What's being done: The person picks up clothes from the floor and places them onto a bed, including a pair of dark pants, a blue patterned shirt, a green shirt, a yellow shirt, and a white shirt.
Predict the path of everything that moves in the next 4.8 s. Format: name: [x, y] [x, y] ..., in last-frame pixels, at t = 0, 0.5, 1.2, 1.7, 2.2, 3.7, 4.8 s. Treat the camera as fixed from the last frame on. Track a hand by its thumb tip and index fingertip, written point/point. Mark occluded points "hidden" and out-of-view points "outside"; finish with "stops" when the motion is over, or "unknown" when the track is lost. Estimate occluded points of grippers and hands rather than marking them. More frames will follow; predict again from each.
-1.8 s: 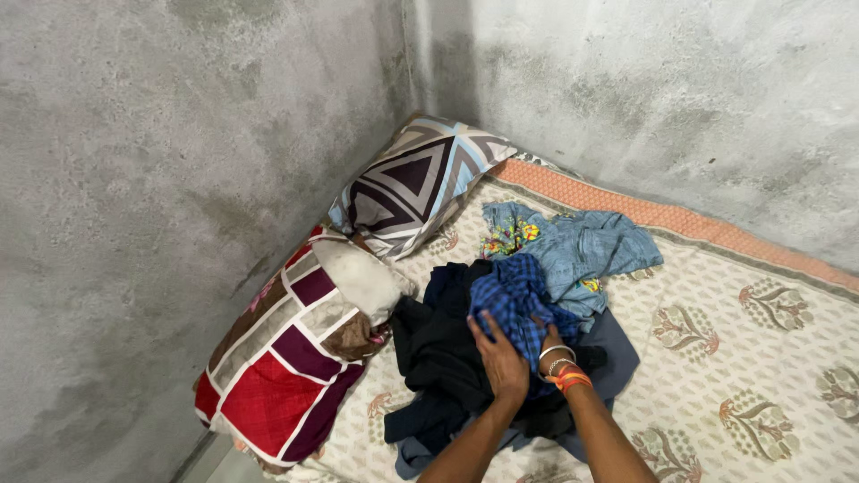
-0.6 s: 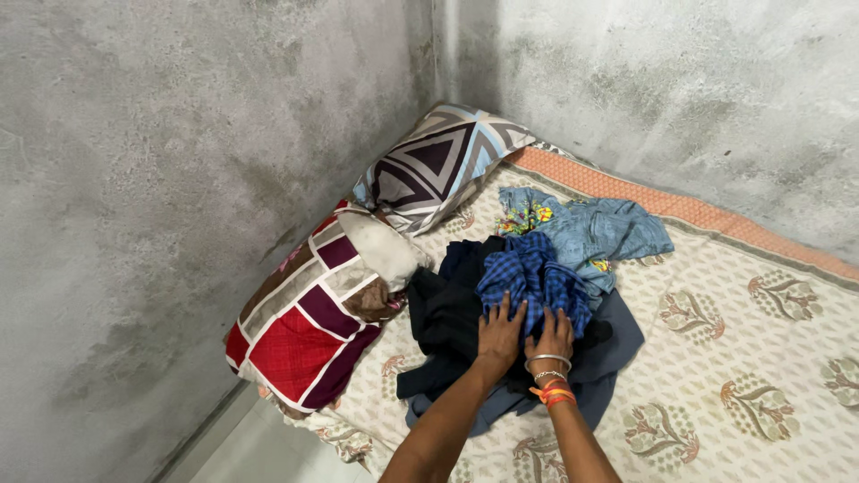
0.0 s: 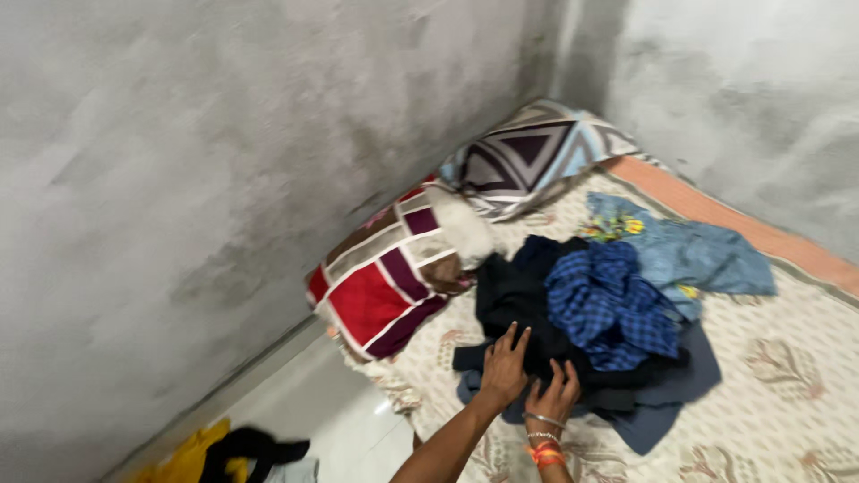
left hand: [530, 377]/[524, 333] [402, 404]/[390, 368] [301, 458]/[285, 437] [273, 476]/[255, 464] [257, 464]/[239, 468] outside outside
right hand: [535, 382]/[554, 362] [427, 442]/[423, 408] [328, 482]/[315, 456] outside/[278, 474] [265, 462]/[247, 460] outside outside

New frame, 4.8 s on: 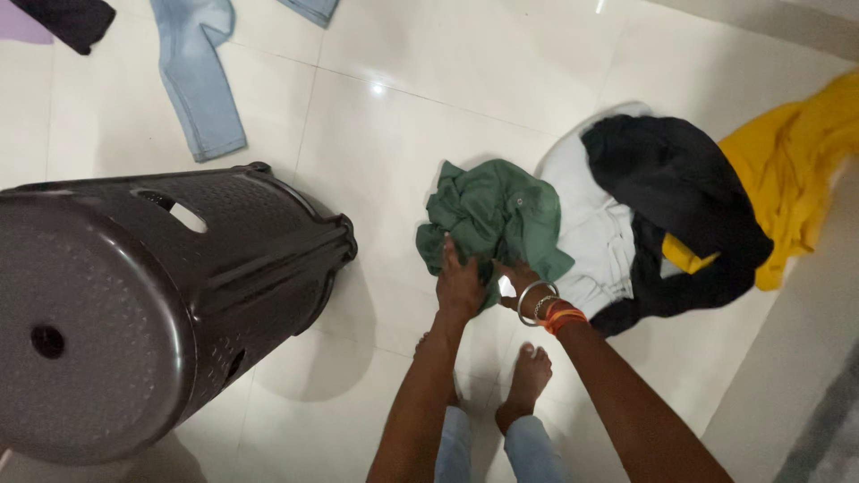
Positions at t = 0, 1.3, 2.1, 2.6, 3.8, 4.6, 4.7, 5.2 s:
green shirt: [494, 225] [518, 314] outside hidden hidden hidden hidden hidden
left hand: [481, 278]/[477, 255] [484, 350]/[439, 342] outside unknown
right hand: [502, 298]/[498, 258] [535, 374]/[524, 362] outside unknown

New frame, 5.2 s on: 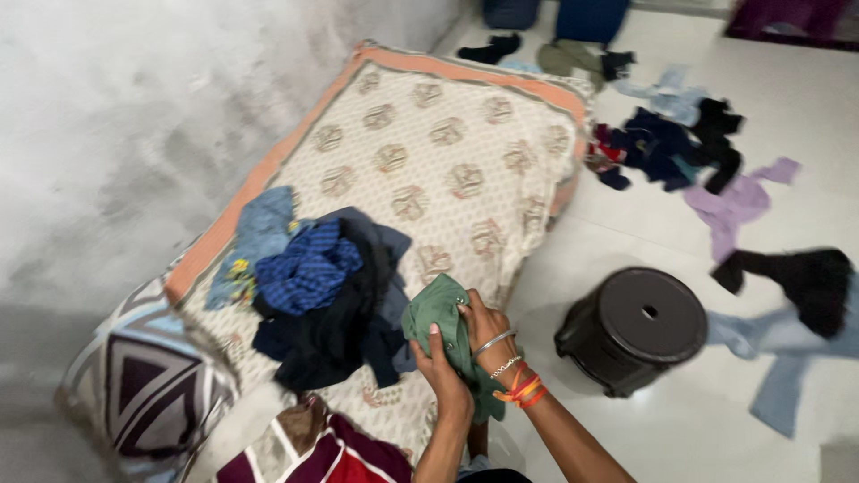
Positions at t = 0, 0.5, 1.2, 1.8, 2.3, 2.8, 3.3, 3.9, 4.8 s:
green shirt: [447, 331] [411, 296] [266, 257] [322, 339] [330, 339] [296, 314] [292, 322] [303, 322] hidden
left hand: [430, 330]/[425, 317] [403, 344]/[398, 338] [214, 314]/[228, 299] [352, 379]/[319, 400] [313, 363]/[309, 372] [262, 306]/[243, 307] [307, 337]/[274, 345] [287, 327]/[277, 333] [587, 381]/[594, 366]
right hand: [462, 307]/[464, 298] [417, 253]/[416, 250] [302, 250]/[292, 239] [335, 297]/[329, 274] [361, 341]/[363, 307] [330, 364]/[327, 341] [323, 327]/[310, 311] [389, 347]/[384, 330] [583, 414]/[603, 388]

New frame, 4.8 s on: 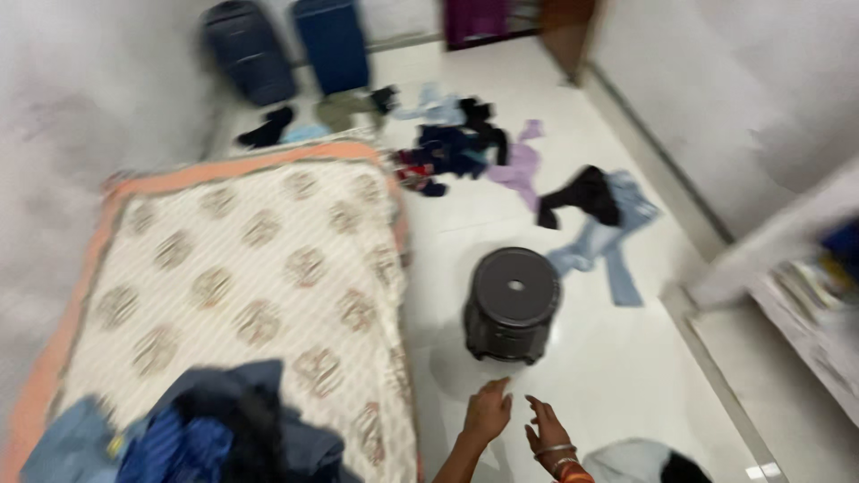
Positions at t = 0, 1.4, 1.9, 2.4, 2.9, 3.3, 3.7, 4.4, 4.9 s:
black pants: [685, 470] [685, 470] [685, 470] [685, 470] [685, 470] outside outside outside outside
left hand: [509, 396]/[506, 377] outside outside outside outside outside outside outside outside
right hand: [524, 426]/[524, 390] outside outside outside outside outside outside outside outside

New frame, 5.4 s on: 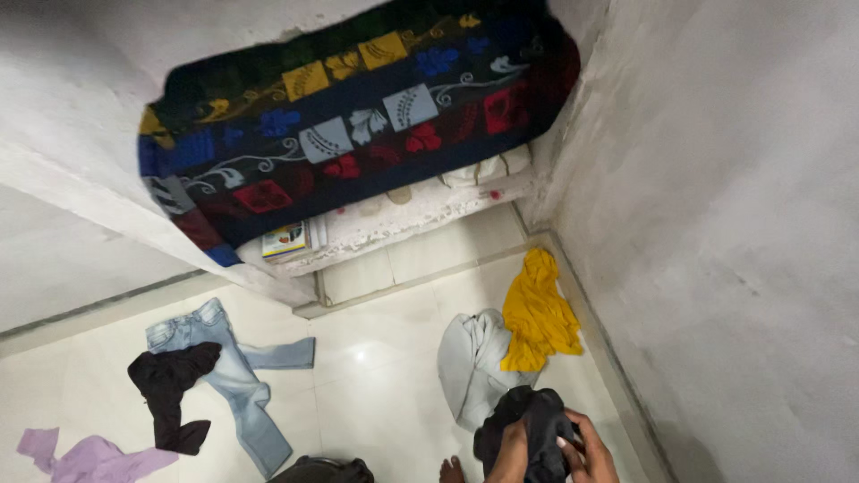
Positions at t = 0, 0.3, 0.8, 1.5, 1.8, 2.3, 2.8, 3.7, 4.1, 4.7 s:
black pants: [528, 432] [524, 441] [498, 441] [485, 411] [460, 410] [436, 449] outside outside outside outside
left hand: [525, 413]/[540, 417] [489, 394]/[499, 392] [497, 409]/[518, 426] [455, 439]/[466, 407] [426, 424]/[444, 400] outside/[371, 462] outside outside outside outside
right hand: [564, 437]/[563, 416] [559, 441]/[560, 429] [517, 464]/[525, 418] [494, 410]/[497, 375] [505, 396]/[495, 363] [445, 430]/[423, 399] outside outside outside outside

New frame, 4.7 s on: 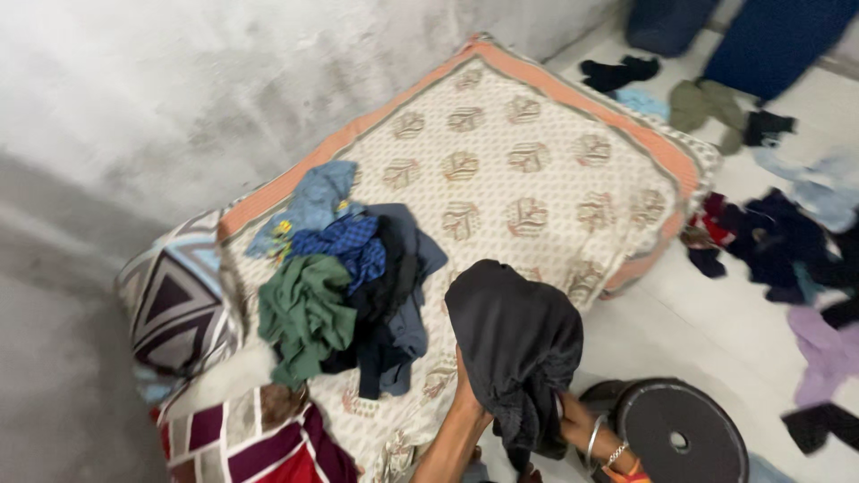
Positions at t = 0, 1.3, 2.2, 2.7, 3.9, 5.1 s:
black pants: [515, 349] [402, 280] [379, 263] [377, 270] [383, 275] [383, 275]
left hand: [504, 333]/[492, 304] [389, 294]/[365, 282] [340, 250]/[327, 256] [350, 266]/[339, 272] [376, 320]/[345, 311] [348, 471]/[330, 480]
right hand: [543, 412]/[540, 375] [428, 270]/[431, 270] [378, 227]/[374, 217] [389, 243]/[392, 233] [447, 333]/[437, 325] [375, 465]/[361, 465]

